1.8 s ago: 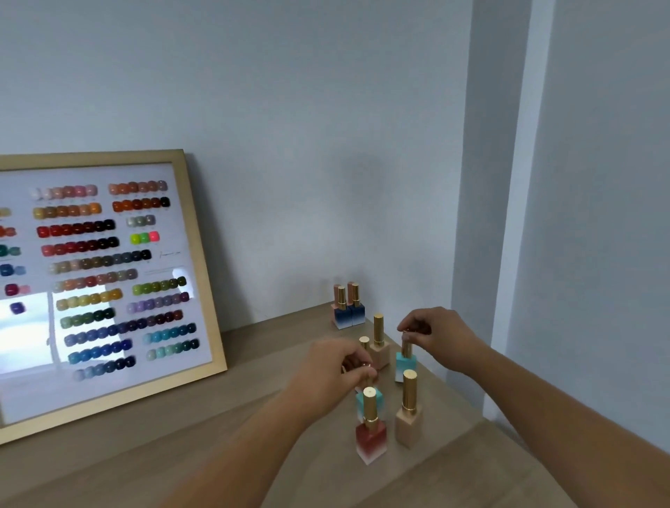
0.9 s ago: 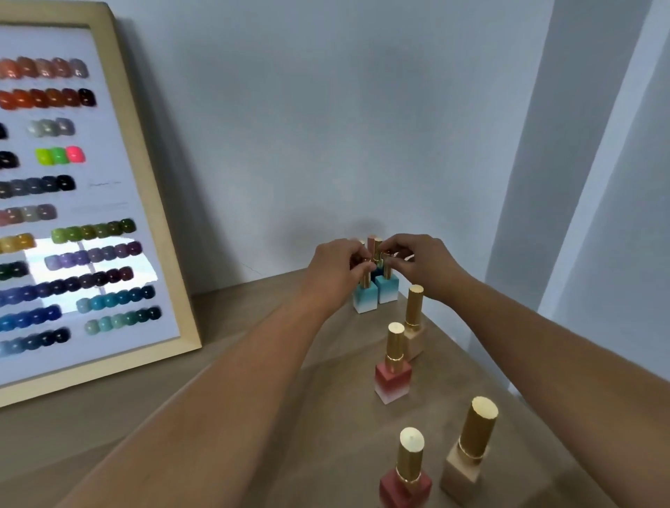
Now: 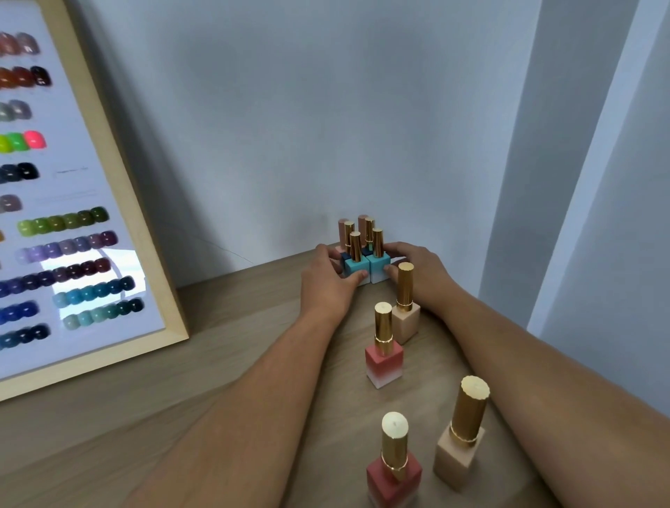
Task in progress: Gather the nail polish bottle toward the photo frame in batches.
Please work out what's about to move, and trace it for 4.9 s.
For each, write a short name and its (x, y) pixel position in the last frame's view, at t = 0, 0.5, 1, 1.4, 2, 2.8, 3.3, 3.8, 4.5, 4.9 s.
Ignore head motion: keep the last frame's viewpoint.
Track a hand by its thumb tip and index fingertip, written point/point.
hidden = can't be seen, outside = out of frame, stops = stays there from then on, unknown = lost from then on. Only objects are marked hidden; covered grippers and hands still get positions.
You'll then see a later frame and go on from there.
teal nail polish bottle: (379, 262) (375, 259) (371, 254) stops
red nail polish bottle: (394, 473) (394, 473) (394, 473) (394, 473) (394, 473) (352, 433) (336, 302) (352, 279) (355, 268) (355, 266)
red nail polish bottle: (384, 357) (384, 357) (384, 357) (384, 357) (384, 357) (384, 374) (365, 275) (383, 271) (380, 266) (379, 263)
left hand: (365, 268)/(343, 252) (363, 264)/(338, 247) (358, 260)/(336, 243) (355, 268)/(332, 251) (364, 403)/(366, 393) (363, 428)/(357, 421) (342, 288)/(337, 276) (356, 277)/(349, 254) (359, 272)/(348, 262) (359, 272)/(345, 261)
right hand: (385, 267)/(381, 238) (381, 267)/(377, 238) (375, 259)/(372, 235) (406, 258)/(403, 238) (499, 372)/(473, 369) (367, 314)/(355, 298) (369, 241)/(361, 238) (379, 245)/(370, 226) (379, 272)/(382, 256) (378, 271)/(384, 255)

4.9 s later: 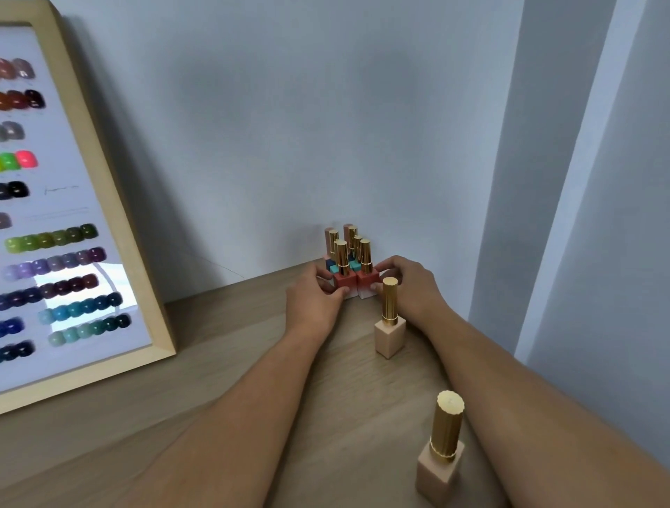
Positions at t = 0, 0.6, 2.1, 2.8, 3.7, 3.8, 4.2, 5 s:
beige nail polish bottle: (390, 331) (390, 331) (389, 328) (376, 319) (347, 287) (348, 287) (350, 283) (346, 278)
beige nail polish bottle: (440, 465) (440, 465) (440, 465) (435, 375) (369, 283) (369, 284) (369, 279) (366, 274)
left hand: (348, 286)/(334, 275) (349, 285)/(336, 275) (405, 354)/(375, 321) (375, 329)/(365, 315) (343, 292)/(335, 278) (345, 292)/(336, 277) (352, 287)/(337, 276) (348, 283)/(334, 272)
right hand: (367, 285)/(373, 269) (369, 281)/(371, 259) (486, 459)/(444, 413) (437, 387)/(430, 359) (373, 284)/(371, 269) (376, 282)/(374, 266) (374, 280)/(374, 259) (372, 276)/(371, 256)

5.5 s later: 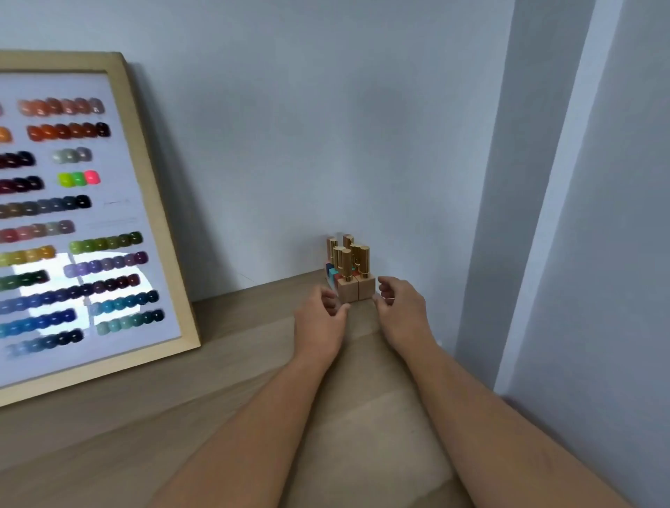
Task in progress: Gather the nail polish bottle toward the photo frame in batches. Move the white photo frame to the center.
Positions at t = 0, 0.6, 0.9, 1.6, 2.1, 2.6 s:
left hand: (348, 304)/(338, 295) outside outside unknown
right hand: (374, 295)/(379, 274) outside outside outside outside outside

